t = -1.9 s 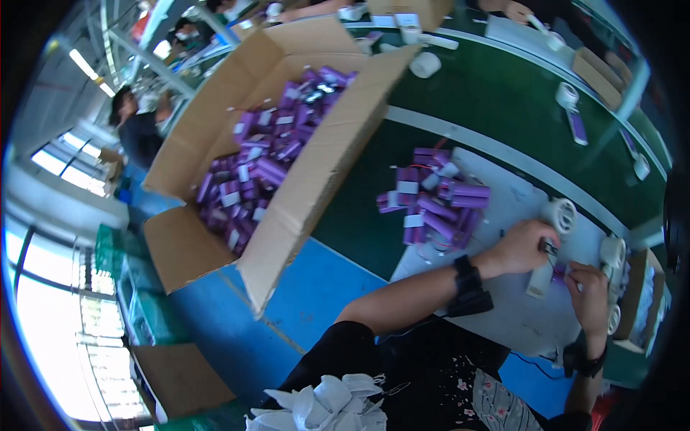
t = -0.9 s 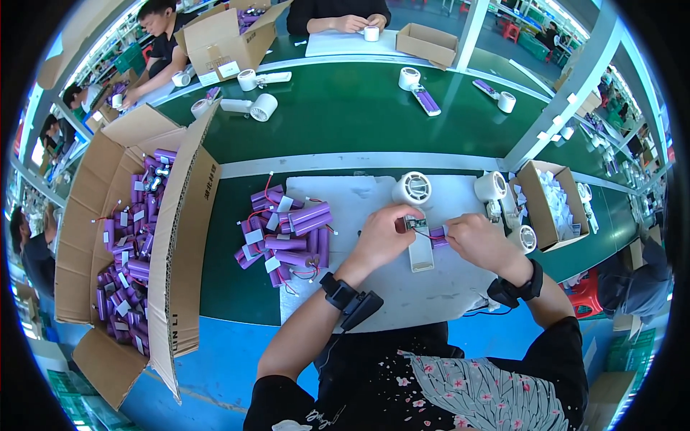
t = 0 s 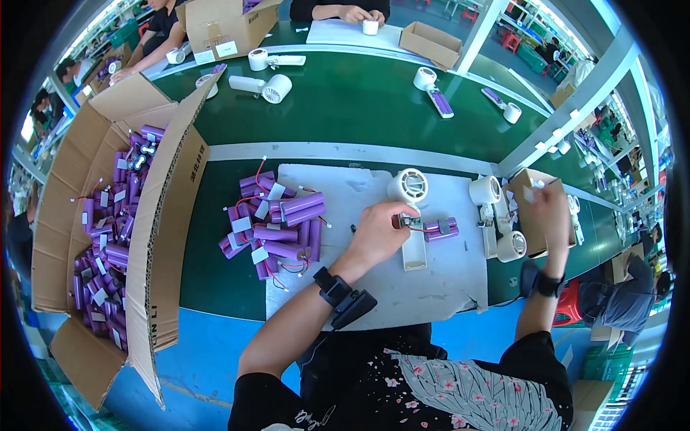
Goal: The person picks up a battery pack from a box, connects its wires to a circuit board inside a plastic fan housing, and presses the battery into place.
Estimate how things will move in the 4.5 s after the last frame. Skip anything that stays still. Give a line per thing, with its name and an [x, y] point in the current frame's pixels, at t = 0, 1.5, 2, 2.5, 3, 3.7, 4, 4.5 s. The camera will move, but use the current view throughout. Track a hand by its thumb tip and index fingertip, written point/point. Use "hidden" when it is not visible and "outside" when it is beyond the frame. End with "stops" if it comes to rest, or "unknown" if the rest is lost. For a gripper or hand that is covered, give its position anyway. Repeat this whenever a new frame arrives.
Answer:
white fan housing: [411, 214] [409, 214] [413, 215] [410, 222] [416, 221] [468, 114] stops
purple battery pack: [441, 228] [418, 251] [416, 249] [412, 247] [415, 253] hidden hidden hidden
white fan housing: [263, 87] [263, 87] [263, 87] [263, 87] [263, 87] [263, 87] [334, 85] [350, 71]
white fan housing: [271, 60] [271, 60] [271, 60] [271, 60] [271, 60] [271, 60] [271, 60] [336, 54]
left hand: [404, 227]/[414, 214] [407, 227]/[414, 216] [407, 226]/[415, 212] [409, 244]/[411, 216] [411, 245]/[413, 217] [413, 226]/[414, 199] [415, 232]/[414, 208] [415, 230]/[414, 210]
right hand: [528, 198]/[529, 194] [422, 275]/[415, 230] [421, 276]/[420, 241] [413, 258]/[416, 228] [417, 262]/[417, 238] [385, 120]/[388, 91] [341, 98]/[343, 79] [357, 82]/[360, 69]

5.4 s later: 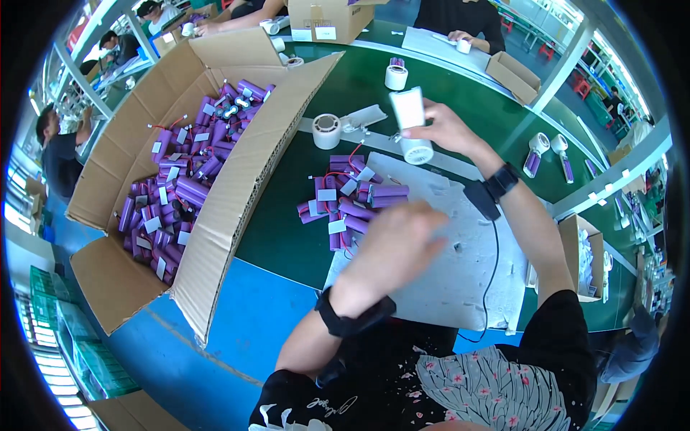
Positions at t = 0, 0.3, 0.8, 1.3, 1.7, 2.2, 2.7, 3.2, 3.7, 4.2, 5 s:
white fan housing: [413, 131] [491, 186] [500, 224] [499, 222] [492, 221] stops
purple battery pack: [389, 195] [388, 196] [398, 167] [506, 223] [502, 232] [493, 245] [481, 249] [497, 246] [499, 240] [490, 244] [493, 243]
left hand: [437, 245]/[444, 223] [378, 202]/[384, 182] [411, 191]/[408, 161] [460, 250]/[463, 213] [463, 242]/[462, 224] [456, 239]/[460, 230] [454, 239]/[462, 231] [458, 242]/[465, 235] [468, 235]/[466, 234] [462, 236]/[468, 226] [459, 240]/[467, 226]
right hand: [407, 133]/[405, 120] [473, 193]/[468, 179] [484, 232]/[479, 220] [488, 225]/[492, 219] [479, 234]/[488, 230] [472, 239]/[488, 238] [464, 248]/[476, 242] [476, 241]/[487, 236] [478, 236]/[482, 228] [470, 243]/[469, 237] [473, 243]/[471, 239]

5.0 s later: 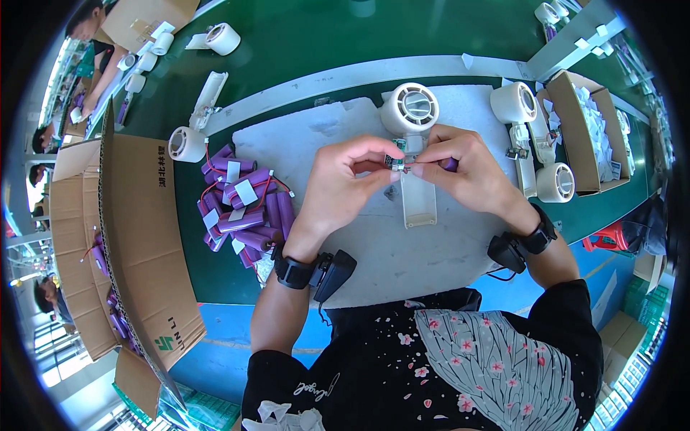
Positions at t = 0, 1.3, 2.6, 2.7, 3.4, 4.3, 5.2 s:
purple battery pack: [448, 164] [451, 172] [446, 162] [446, 162] [456, 170] [461, 166] [464, 178]
left hand: [396, 177]/[399, 154] [400, 172]/[407, 140] [403, 169]/[406, 151] [403, 169]/[406, 152] [408, 177]/[415, 147] [408, 166]/[422, 147] [413, 164]/[422, 152]
right hand: [421, 172]/[416, 166] [425, 168]/[429, 166] [420, 167]/[417, 138] [420, 167]/[417, 138] [431, 169]/[431, 151] [443, 158]/[437, 145] [463, 186]/[449, 165]

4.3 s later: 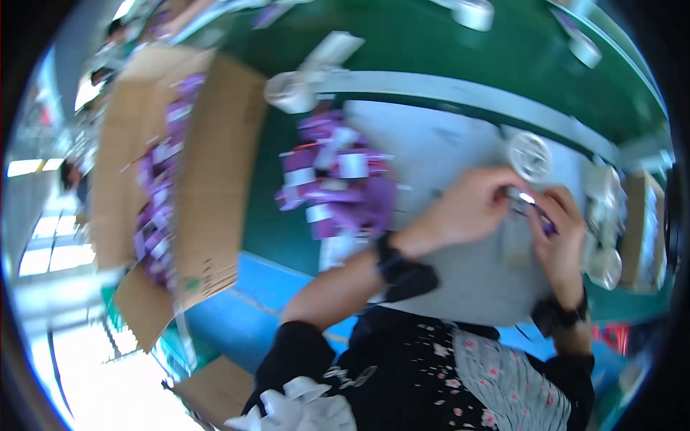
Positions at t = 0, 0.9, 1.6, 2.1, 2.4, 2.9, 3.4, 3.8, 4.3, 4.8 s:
purple battery pack: [547, 223] [545, 235] [540, 221] [542, 223] [534, 228] [546, 227] [547, 243] [548, 254] [522, 249] [517, 244]
right hand: [534, 209]/[534, 195] [541, 242]/[537, 218] [554, 230]/[557, 222] [556, 235]/[557, 227] [547, 239]/[552, 234] [653, 222]/[658, 208] [545, 248]/[547, 205] [548, 289]/[546, 210] [523, 276]/[532, 224] [524, 264]/[532, 220]

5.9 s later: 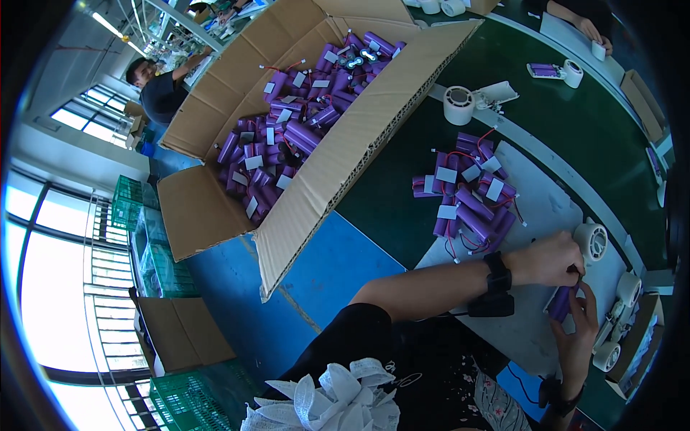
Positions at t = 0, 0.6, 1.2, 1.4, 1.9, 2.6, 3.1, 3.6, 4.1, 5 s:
white fan housing: [577, 268] [575, 272] [575, 273] [575, 273] [576, 271] [553, 263] [550, 259] [564, 269] [642, 181] [642, 181]
purple battery pack: [560, 303] [557, 305] [559, 306] [557, 306] [560, 304] [539, 300] [537, 295] [546, 304] [590, 272] [646, 210]
white fan housing: hidden hidden [480, 44] [480, 44] [480, 44] [480, 44] [480, 44] [480, 44] [480, 44] [578, 179]
left hand: [572, 275]/[579, 273] [571, 278]/[579, 273] [570, 278]/[579, 274] [570, 278]/[579, 274] [565, 287]/[580, 273] [557, 288]/[573, 269] [556, 285]/[572, 268] [559, 291]/[578, 271] [564, 310]/[580, 296] [519, 216]/[520, 205]
right hand: [555, 327]/[572, 290] [557, 324]/[571, 291] [557, 321]/[572, 292] [555, 321]/[571, 293] [556, 319]/[573, 291] [550, 321]/[568, 289] [558, 301]/[574, 279] [552, 314]/[567, 290] [603, 170]/[608, 143] [594, 195]/[597, 176]

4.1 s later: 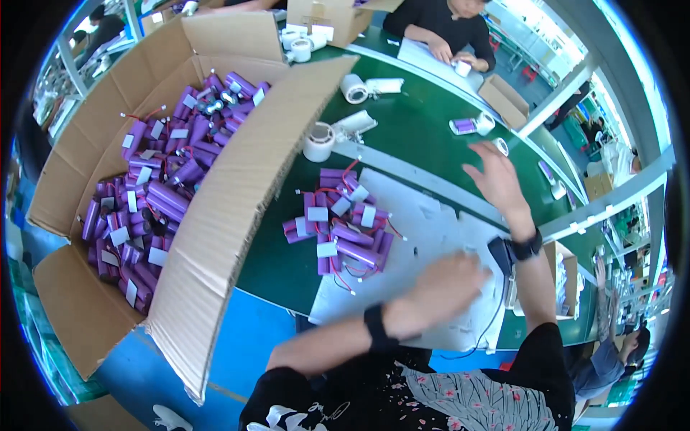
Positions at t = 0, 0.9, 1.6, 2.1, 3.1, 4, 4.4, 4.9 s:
purple battery pack: [471, 255] [516, 184] stops
white fan housing: [369, 87] [447, 184] [468, 249] [465, 247] [460, 244] [464, 246] [466, 245] [473, 247]
purple battery pack: hidden [366, 204] [368, 201] [493, 269] [458, 264] [464, 272] [474, 267] [481, 273]
left hand: [469, 294]/[480, 277] [396, 232]/[394, 222] [397, 201]/[390, 197] [506, 250]/[500, 251] [436, 263]/[438, 252] [430, 253]/[440, 254] [438, 259]/[442, 252] [452, 262]/[451, 255]
right hand: [470, 170]/[473, 146] [463, 192]/[463, 175] [461, 250]/[464, 233] [481, 263]/[495, 242] [449, 267]/[462, 253] [455, 272]/[463, 260] [464, 262]/[467, 254] [466, 265]/[466, 260]

